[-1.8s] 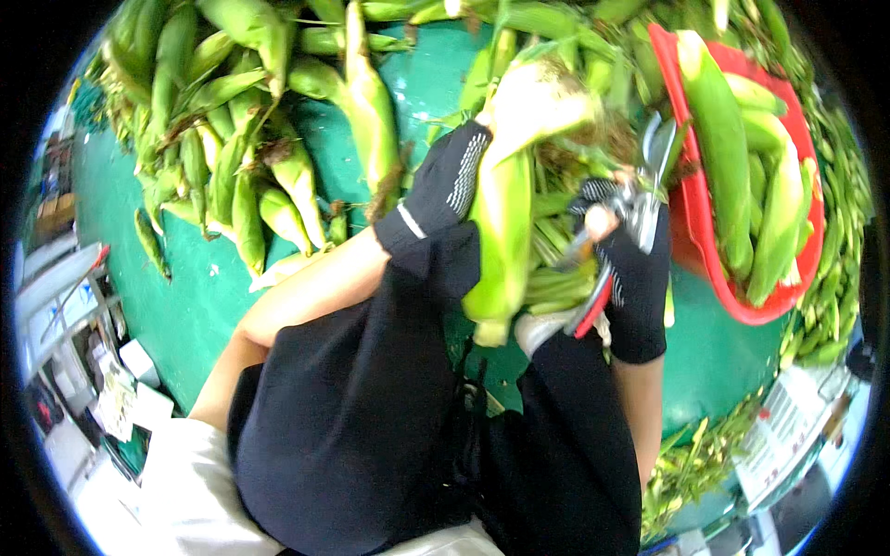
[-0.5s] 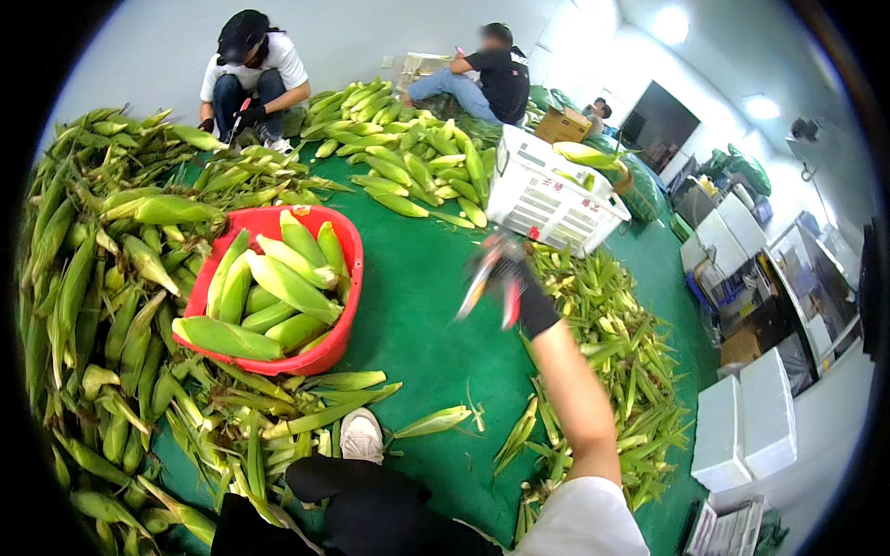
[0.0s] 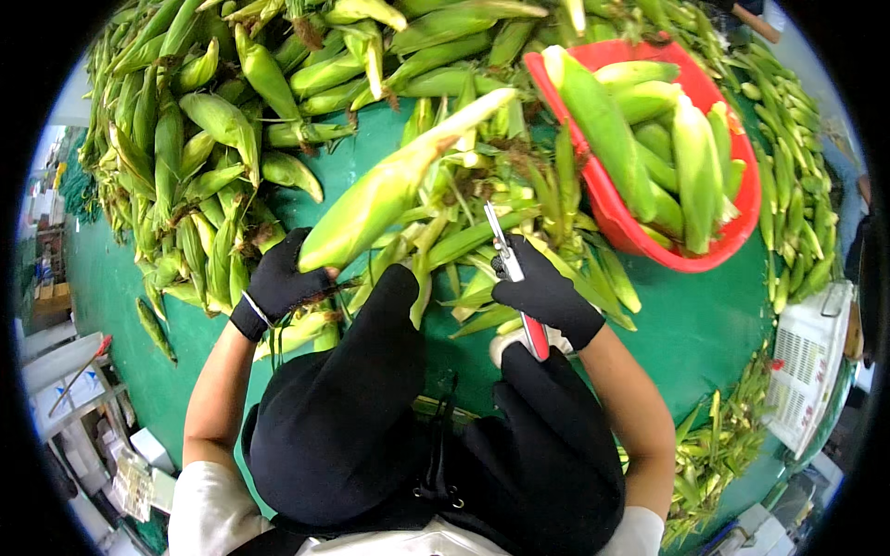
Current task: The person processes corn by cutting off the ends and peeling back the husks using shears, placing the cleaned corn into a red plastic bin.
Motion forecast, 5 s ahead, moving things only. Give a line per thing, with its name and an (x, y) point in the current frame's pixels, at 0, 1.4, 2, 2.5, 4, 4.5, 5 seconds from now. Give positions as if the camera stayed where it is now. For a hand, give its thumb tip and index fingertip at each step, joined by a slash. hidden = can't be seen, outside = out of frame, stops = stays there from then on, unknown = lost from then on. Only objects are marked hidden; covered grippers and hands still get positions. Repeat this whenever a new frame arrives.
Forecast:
red-handled metal shears: (509, 267) (477, 265) (480, 258) (515, 169) (553, 198) (581, 186) (515, 258)
ear of corn with long brown silk: (382, 195) (386, 251) (418, 217) (440, 203) (472, 262) (469, 256) (447, 214)
left hand: (336, 275)/(324, 240) (319, 293)/(329, 262) (343, 193)/(359, 194) (450, 207)/(438, 187) (456, 227)/(462, 198) (489, 235)/(479, 191) (471, 213)/(459, 202)
right hand: (498, 293)/(501, 252) (468, 290)/(467, 252) (456, 290)/(451, 245) (472, 180)/(500, 146) (520, 209)/(522, 189) (543, 196)/(556, 160) (511, 280)/(510, 224)

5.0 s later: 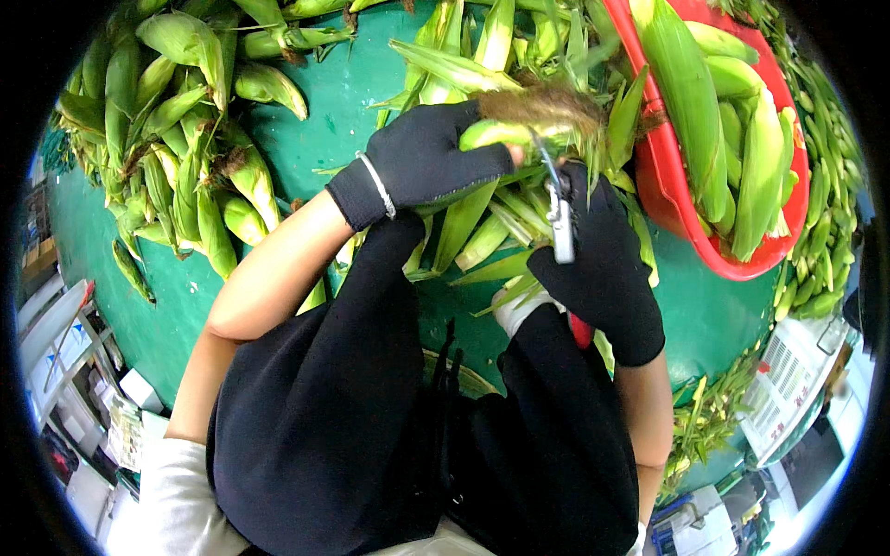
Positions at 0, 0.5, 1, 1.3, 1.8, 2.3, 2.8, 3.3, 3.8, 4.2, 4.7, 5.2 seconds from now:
red-handled metal shears: (560, 222) (561, 223) (515, 202) (527, 203) (567, 249) (560, 231) (554, 239) (565, 176) (740, 286) (637, 207) (513, 221) (523, 227)
ear of corn with long brown silk: (480, 146) (457, 165) (457, 181) (446, 196) (431, 167) (469, 153) (438, 181) (451, 173) (763, 179) (747, 111) stops
green ear of corn: (188, 44) (188, 44) (188, 44) (188, 44) (188, 44) (188, 44) (188, 44) (188, 44) (195, 52) (247, 34) (330, 39) (335, 51)
left hand: (515, 153)/(497, 131) (495, 175)/(496, 142) (450, 89)/(453, 62) (456, 115)/(474, 71) (429, 102)/(443, 61) (507, 150)/(499, 107) (446, 109)/(473, 86) (397, 61)/(452, 72) (187, 45)/(182, 62) (212, 33)/(237, 19) (285, 41)/(320, 24) (280, 48)/(308, 35)
right hand: (550, 248)/(564, 177) (545, 251)/(559, 173) (503, 216)/(523, 171) (514, 223)/(536, 173) (569, 249)/(576, 218) (556, 246)/(575, 171) (534, 279)/(561, 191) (528, 226)/(550, 161) (778, 230)/(770, 200) (597, 223)/(631, 166) (486, 264)/(501, 207) (494, 265)/(501, 211)

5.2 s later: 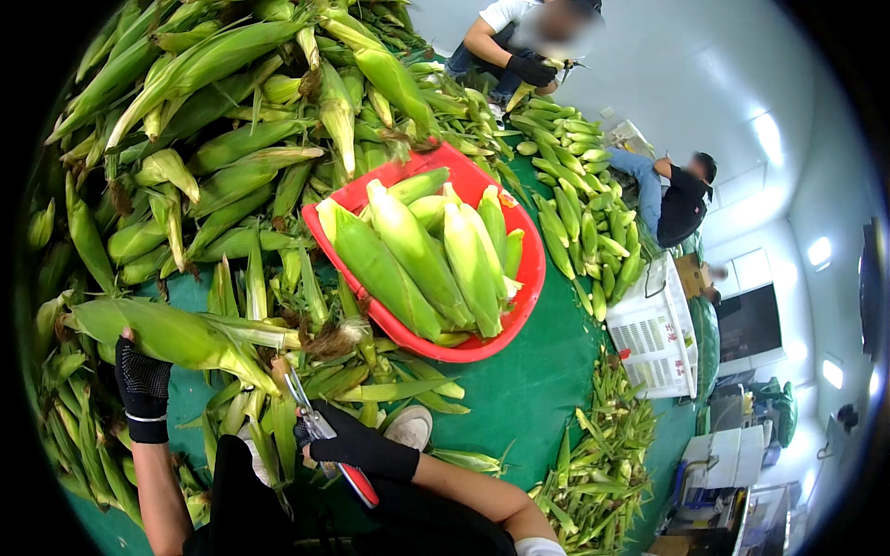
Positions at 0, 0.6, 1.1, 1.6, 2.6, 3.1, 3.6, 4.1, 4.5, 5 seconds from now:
red-handled metal shears: (314, 420) (284, 417) (290, 427) (270, 417) (277, 429) (279, 425) (318, 400) (278, 414) (291, 408) (336, 359)
green ear of corn: (160, 334) (164, 345) (177, 380) (193, 393) (204, 395) (211, 402) (185, 378) (166, 363) (186, 379) (193, 404)
left hand: (126, 332)/(139, 317) (123, 348)/(138, 333) (154, 398)/(152, 380) (164, 383)/(175, 375) (181, 373)/(192, 373) (178, 379)/(189, 377) (135, 372)/(153, 359) (129, 367)/(145, 355) (151, 389)/(156, 371) (160, 356)/(183, 358)
right hand: (308, 452)/(298, 416) (276, 438)/(269, 410) (276, 416)/(271, 400) (275, 436)/(275, 400) (287, 443)/(280, 415) (289, 446)/(277, 413) (303, 415)/(305, 382) (270, 440)/(269, 398) (280, 425)/(279, 397) (327, 384)/(325, 317)

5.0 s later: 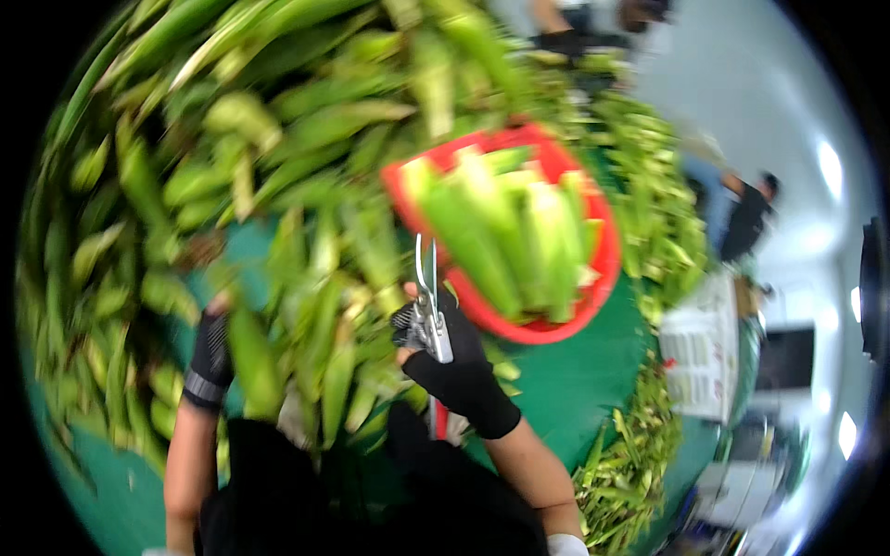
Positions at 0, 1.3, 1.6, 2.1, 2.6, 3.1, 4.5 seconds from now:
red-handled metal shears: (432, 327) (361, 357) (360, 365) (394, 356) (387, 382) (387, 365) (390, 345)
green ear of corn: (252, 354) (337, 359) (352, 356) (368, 341) (369, 400) (343, 394) (354, 379)
left hand: (220, 299)/(245, 303) (312, 331)/(312, 324) (329, 345)/(318, 377) (360, 369)/(350, 379) (360, 366)/(329, 372) (347, 363)/(325, 340) (331, 367)/(334, 359)
right hand: (417, 351)/(429, 282) (331, 385)/(357, 326) (344, 390)/(364, 346) (347, 388)/(373, 325) (359, 415)/(360, 352) (356, 404)/(358, 337) (379, 373)/(403, 347)

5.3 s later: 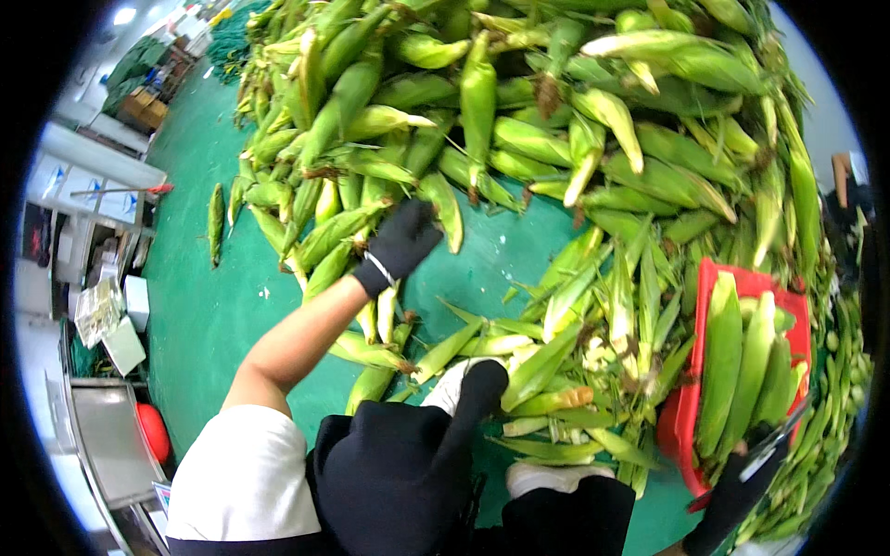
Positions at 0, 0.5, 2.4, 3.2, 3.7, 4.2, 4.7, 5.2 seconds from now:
red-handled metal shears: (765, 448) (633, 424) (589, 400) (628, 397) (608, 410) (592, 421) (665, 496) (758, 494)
green ear of corn: (342, 108) (342, 108) (581, 342) (555, 382) (556, 384) (509, 293) (675, 391) (802, 377)
large green ear of corn: hidden hidden hidden hidden hidden hidden (358, 35) (338, 42)
left hand: (441, 232)/(434, 209) (369, 135)/(357, 143) (574, 358)/(567, 313) (579, 355)/(583, 337) (578, 319)/(586, 322) (474, 203)/(506, 218) (451, 148)/(435, 118) (391, 95)/(382, 57)
right hand: (743, 449)/(779, 429) (609, 441)/(644, 406) (577, 411)/(607, 369) (598, 405)/(635, 376) (585, 417)/(622, 384) (567, 424)/(588, 395) (651, 462)/(670, 423) (759, 488)/(779, 468)

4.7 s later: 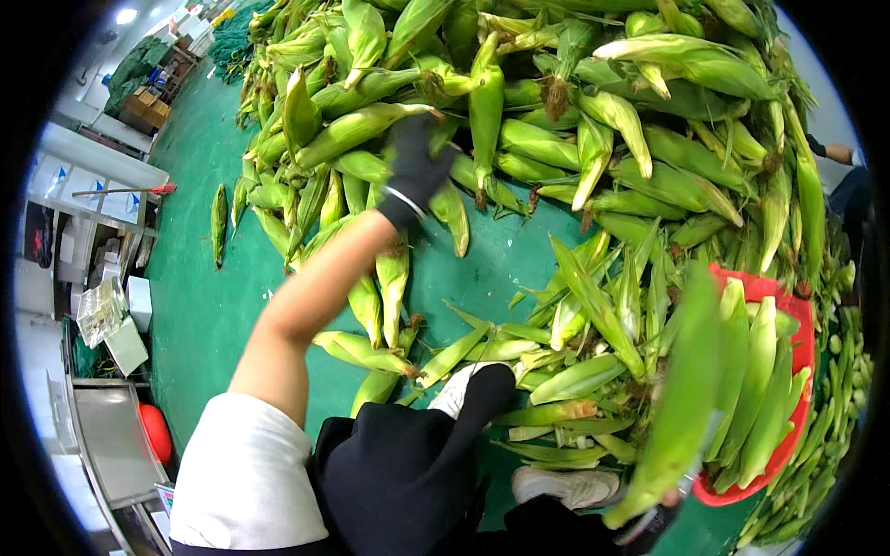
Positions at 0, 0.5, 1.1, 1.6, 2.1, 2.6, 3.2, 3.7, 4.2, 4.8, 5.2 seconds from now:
red-handled metal shears: (667, 500) (758, 497) (594, 431) (575, 420) (571, 442) (557, 429) (603, 419) (605, 399) (618, 416) (590, 418) (611, 420)
green ear of corn: (677, 396) (801, 383) stops
large green ear of corn: (362, 35) (340, 41) (318, 92) (508, 289) (508, 321) (561, 367) (583, 390) (593, 395) (624, 408) (608, 406) (602, 399)
left hand: (456, 152)/(439, 121) (394, 96)/(385, 57) (259, 100)/(248, 67) (379, 201)/(413, 165) (392, 243)/(429, 193) (488, 205)/(519, 218) (594, 384)/(594, 356) (592, 335)/(611, 322) (612, 366)/(597, 362) (616, 380)/(574, 394) (592, 416)/(576, 415)
right hand: (654, 467)/(673, 428) (759, 492)/(778, 471) (562, 449)/(590, 404) (565, 437)/(565, 401) (563, 443)/(564, 423) (527, 447)/(542, 409) (593, 425)/(618, 389) (593, 405)/(628, 374) (574, 407)/(626, 382) (546, 405)/(607, 390) (558, 412)/(614, 383)

